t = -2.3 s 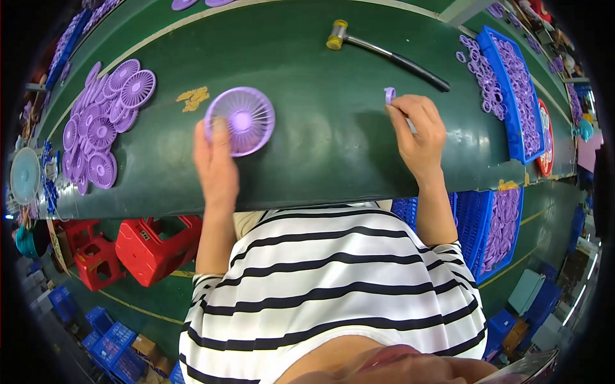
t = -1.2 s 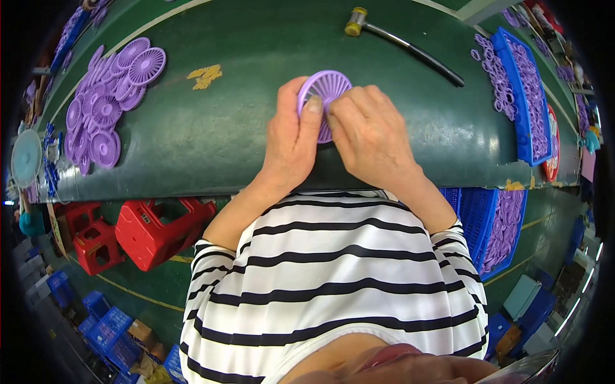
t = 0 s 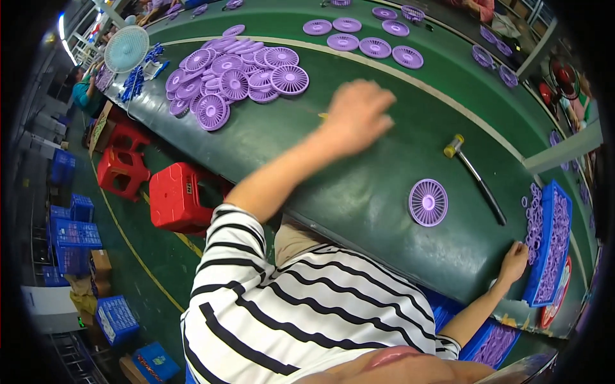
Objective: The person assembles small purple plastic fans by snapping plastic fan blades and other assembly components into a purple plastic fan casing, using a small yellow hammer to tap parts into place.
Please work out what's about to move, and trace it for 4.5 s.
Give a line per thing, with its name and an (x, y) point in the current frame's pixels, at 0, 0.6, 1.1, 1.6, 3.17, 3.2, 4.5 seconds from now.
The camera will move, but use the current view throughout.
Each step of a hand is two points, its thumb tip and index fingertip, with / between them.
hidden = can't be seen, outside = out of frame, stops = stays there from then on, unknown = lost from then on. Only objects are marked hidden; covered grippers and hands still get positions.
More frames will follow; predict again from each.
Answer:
purple fan grille: hidden (321, 133) (332, 156) (332, 156) (335, 162) (336, 161) (406, 206)
purple fan grille: hidden (262, 99) (303, 165) stops
purple fan grille: hidden (318, 96) (329, 106) stops
purple fan grille: (234, 31) (234, 31) (228, 29) (232, 37) (275, 114) stops
left hand: (384, 118)/(385, 94) (328, 95)/(315, 79) (242, 26)/(233, 20) (247, 32)/(238, 30) (357, 155)/(345, 134) (359, 155)/(345, 136) (410, 204)/(414, 182)
right hand: (518, 242)/(517, 249) (517, 242)/(518, 246) (519, 257)/(522, 262) (521, 271)/(521, 277) (486, 229)/(490, 229) (483, 229)/(488, 229) (407, 221)/(420, 206)

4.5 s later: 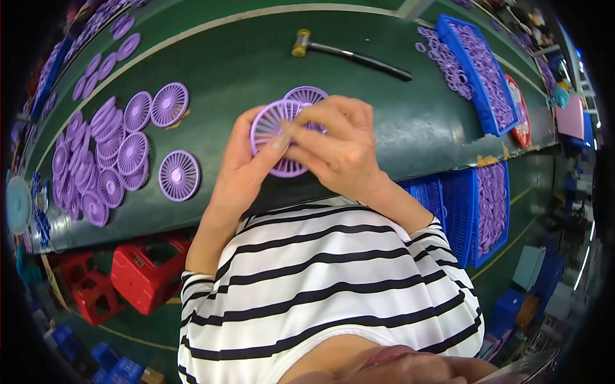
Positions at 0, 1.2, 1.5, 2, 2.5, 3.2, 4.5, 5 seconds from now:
purple fan grille: (285, 137) (301, 154) (301, 143) (257, 118) stops
purple fan grille: (179, 176) (179, 176) (179, 176) (179, 176) (178, 174) (240, 124) (347, 139) (372, 115)
left hand: (280, 135)/(274, 110) (304, 159)/(293, 126) (302, 155)/(288, 120) (265, 142)/(257, 111) (193, 175)/(154, 164) (216, 125)/(222, 124) (350, 149)/(351, 118) (375, 133)/(388, 116)
right hand: (295, 151)/(293, 128) (311, 159)/(296, 141) (311, 144)/(299, 108) (409, 48)/(415, 51) (406, 52)/(409, 53) (340, 102)/(344, 95) (405, 82)/(409, 70) (435, 77)/(439, 81)

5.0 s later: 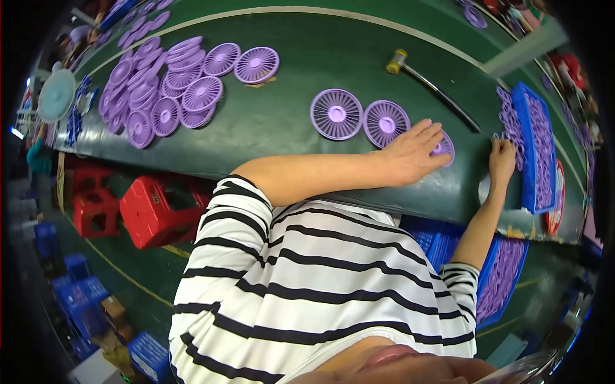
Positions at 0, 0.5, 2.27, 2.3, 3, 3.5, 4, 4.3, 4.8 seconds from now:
purple fan grille: (257, 65) (257, 64) (361, 127) (351, 116) (296, 89) stops
purple fan grille: (202, 94) (202, 94) (202, 94) (202, 94) (205, 89) (243, 79) (362, 118) (358, 117) (369, 153)
small purple ring: hidden hidden hidden hidden hidden (436, 121) (369, 121) (363, 120) hidden
left hand: (432, 167)/(448, 155) (272, 65)/(255, 41) (364, 138)/(363, 108) (355, 129)/(351, 97) (233, 81)/(198, 75) (247, 82)/(237, 75) (351, 109)/(355, 105) (350, 123)/(349, 109) (368, 150)/(369, 122)
right hand: (497, 136)/(499, 142) (493, 136)/(495, 141) (438, 132)/(439, 114) (459, 124)/(462, 110) (500, 145)/(502, 148) (429, 133)/(437, 129) (365, 137)/(375, 132) (362, 137)/(369, 129) (371, 161)/(364, 141)

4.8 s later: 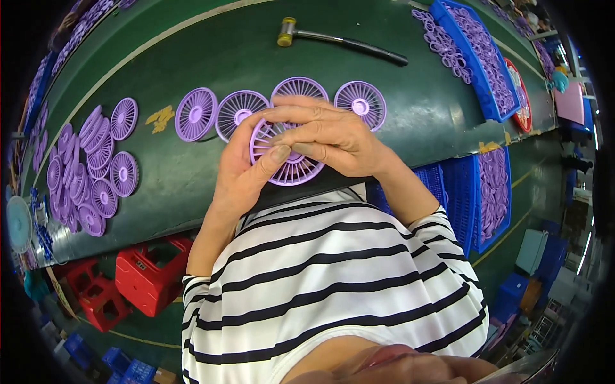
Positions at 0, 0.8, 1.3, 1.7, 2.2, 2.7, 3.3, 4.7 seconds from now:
purple fan grille: (286, 150) (311, 152) (406, 140) (414, 99) stops
purple fan grille: (123, 118) (123, 118) (123, 118) (123, 118) (123, 118) (137, 124) (284, 107) (217, 108)
small purple ring: hidden hidden hidden hidden (441, 83) (406, 95) (305, 113) hidden
left hand: (285, 147)/(278, 113) (296, 140)/(297, 119) (386, 153)/(396, 118) (412, 117)/(423, 103) (155, 78)/(134, 68) (140, 102)/(118, 105) (245, 96)/(256, 100) (224, 114)/(202, 95)
right hand: (293, 155)/(276, 140) (312, 164)/(308, 142) (403, 131)/(400, 96) (448, 69)/(453, 72) (439, 89)/(441, 89) (401, 105)/(408, 101) (308, 130)/(318, 123) (408, 38)/(411, 46)

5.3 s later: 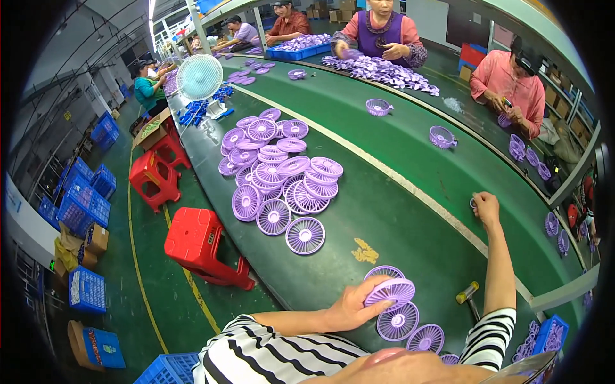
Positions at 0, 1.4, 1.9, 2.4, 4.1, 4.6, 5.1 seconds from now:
purple fan grille: (389, 294) (406, 342) (404, 346) (341, 266) (348, 271) stops
purple fan grille: (305, 235) (305, 235) (305, 235) (305, 235) (306, 239) (305, 228) (387, 304)
small purple ring: (474, 204) (460, 273) stops
left hand: (388, 303)/(389, 277) (400, 347)/(412, 321) (395, 352)/(409, 334) (345, 271)/(341, 256) (323, 250)/(319, 237) (314, 235)/(310, 218) (369, 285)/(376, 279)
right hand: (476, 193)/(474, 201) (408, 349)/(418, 332) (413, 355)/(426, 337) (505, 351)/(509, 346) (515, 356)/(515, 358) (515, 356)/(515, 361) (438, 356)/(443, 357)

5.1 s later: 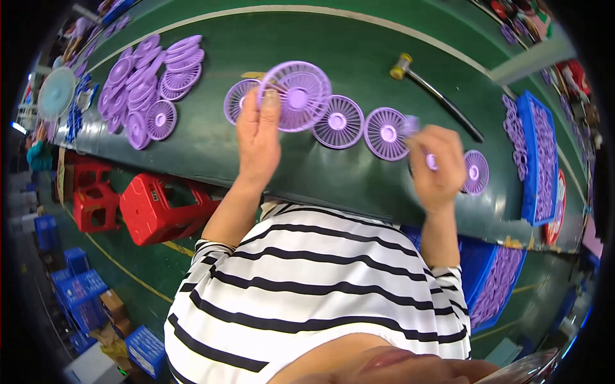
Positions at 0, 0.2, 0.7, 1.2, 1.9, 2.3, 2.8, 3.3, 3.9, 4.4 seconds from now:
purple fan grille: (295, 96) (346, 114) (344, 123) (344, 124) (349, 131) (351, 131) (349, 136) (349, 136) (345, 171) (212, 86)
small purple ring: (410, 126) (368, 130) (352, 122) hidden hidden (359, 133) hidden hidden hidden hidden
left hand: (267, 94)/(276, 87) (316, 103)/(334, 97) (341, 123)/(334, 100) (346, 127)/(340, 106) (346, 129)/(342, 112) (334, 116)/(344, 107) (343, 128)/(345, 114) (344, 131)/(343, 114) (349, 167)/(351, 139) (216, 96)/(205, 80)
right hand: (414, 141)/(420, 136) (368, 147)/(377, 142) (357, 141)/(360, 136) (356, 141)/(363, 138) (358, 148)/(361, 144) (363, 148)/(369, 146) (352, 150)/(360, 148) (350, 150)/(358, 148) (358, 182)/(355, 163) (449, 106)/(456, 98)

